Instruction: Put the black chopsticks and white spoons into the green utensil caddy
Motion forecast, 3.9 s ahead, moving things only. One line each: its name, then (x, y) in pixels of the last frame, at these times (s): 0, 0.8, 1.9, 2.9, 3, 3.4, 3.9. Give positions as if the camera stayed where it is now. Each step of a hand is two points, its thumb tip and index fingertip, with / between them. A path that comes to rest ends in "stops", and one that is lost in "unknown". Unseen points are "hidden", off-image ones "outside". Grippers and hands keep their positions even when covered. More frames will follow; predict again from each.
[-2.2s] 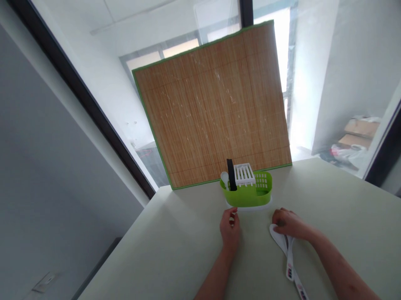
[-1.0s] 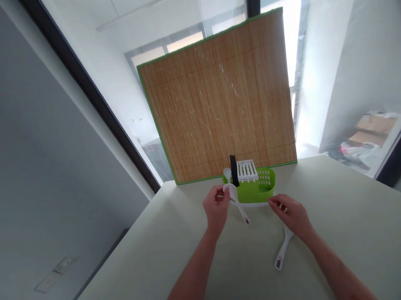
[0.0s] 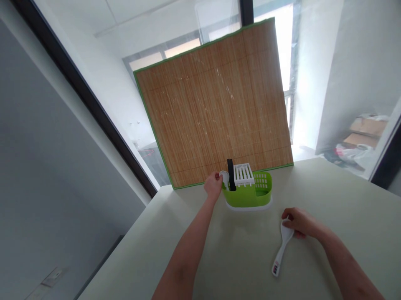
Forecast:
white plastic spoon: (284, 242) (274, 244) (213, 180) (222, 181) stops
left hand: (220, 175)/(219, 175) (232, 203)/(232, 195) (208, 172)/(208, 173) (219, 177)/(217, 173) (219, 178)/(218, 174) (220, 177)/(219, 174) (227, 207)/(228, 203)
right hand: (283, 223)/(282, 220) (278, 223)/(276, 223) (261, 221)/(256, 214) (257, 220)/(256, 222) stops

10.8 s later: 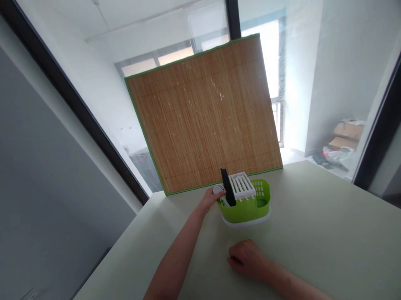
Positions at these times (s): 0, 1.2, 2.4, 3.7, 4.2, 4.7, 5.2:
bunch of white spoons: (219, 192) (229, 238) (130, 264) (128, 272) stops
bunch of black chopsticks: (228, 187) (228, 187) (228, 187) (228, 187) (226, 184) (197, 174) (186, 241)
left hand: (226, 191)/(225, 189) (237, 234)/(234, 231) (132, 270)/(126, 268) (232, 191)/(231, 188) (228, 181)/(229, 183) (193, 164)/(198, 166) (185, 226)/(193, 239)
right hand: (233, 260)/(237, 264) (230, 252)/(231, 260) (230, 279)/(226, 284) (232, 279)/(224, 278) (231, 279)/(224, 278) (232, 273)/(225, 273) (229, 276)/(225, 278)

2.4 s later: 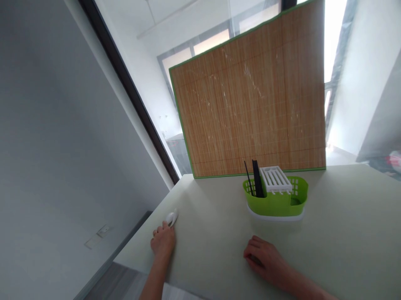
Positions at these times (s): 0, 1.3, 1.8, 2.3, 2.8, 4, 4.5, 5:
bunch of black chopsticks: (258, 180) (257, 178) (255, 175) (231, 160) (218, 216) (155, 221) (155, 226) (158, 221)
left hand: (170, 228)/(165, 226) (260, 183)/(259, 180) (257, 172)/(258, 174) (228, 151)/(231, 153) (216, 204)/(221, 217) (158, 221)/(158, 223) (161, 219)/(156, 223) unknown
right hand: (252, 259)/(248, 262) (254, 259)/(246, 257) (253, 259)/(246, 257) (254, 255)/(247, 253) (252, 257)/(247, 257) (251, 256)/(247, 258) (291, 214)/(290, 203) (287, 210)/(294, 209)

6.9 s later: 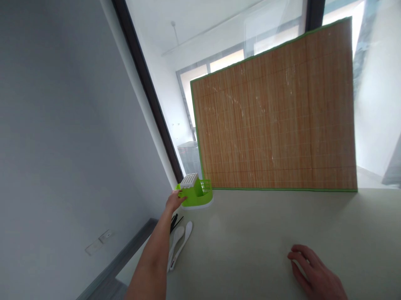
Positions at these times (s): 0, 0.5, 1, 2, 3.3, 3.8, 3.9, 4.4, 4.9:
bunch of black chopsticks: (174, 223) (174, 223) (174, 223) (164, 241) (161, 229) (298, 262) (318, 266) (326, 297) (322, 295)
left hand: (185, 197)/(182, 192) (231, 238)/(232, 230) (276, 283)/(275, 264) (174, 236)/(173, 228) (160, 239)/(162, 236) (300, 279)/(291, 250) (323, 295)/(310, 256) outside/(317, 286) (207, 241)/(198, 225)
right hand: (295, 265)/(289, 257) (286, 279)/(285, 280) (282, 284)/(288, 290) (282, 285)/(289, 292) (284, 282)/(290, 290) (307, 251)/(309, 239) (310, 249)/(315, 238) (310, 259)/(310, 248) (307, 261)/(308, 251)

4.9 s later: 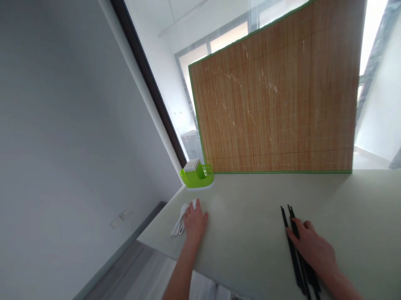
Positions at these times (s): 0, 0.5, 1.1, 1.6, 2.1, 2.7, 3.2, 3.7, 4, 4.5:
bunch of white spoons: (182, 219) (186, 212) (218, 209) (267, 226) (269, 227) (268, 228) (269, 232) stops
green utensil caddy: (197, 176) (197, 176) (197, 176) (197, 176) (197, 176) (197, 176) (195, 175) (198, 176) (212, 176) (269, 178)
left hand: (207, 214)/(199, 201) (183, 217)/(180, 210) (212, 218)/(212, 206) (256, 238)/(258, 222) (278, 245)/(271, 223) (276, 249)/(269, 225) (218, 180)/(216, 170) (199, 166)/(192, 159) (212, 165)/(203, 159) (273, 168)/(260, 155)
right hand: (291, 228)/(293, 222) (289, 226)/(293, 222) (290, 226)/(294, 223) (284, 230)/(276, 215) (283, 234)/(279, 236) (282, 233)/(277, 232) (282, 231)/(275, 227) (279, 230)/(272, 226) (275, 230)/(270, 226) (277, 229)/(274, 227)

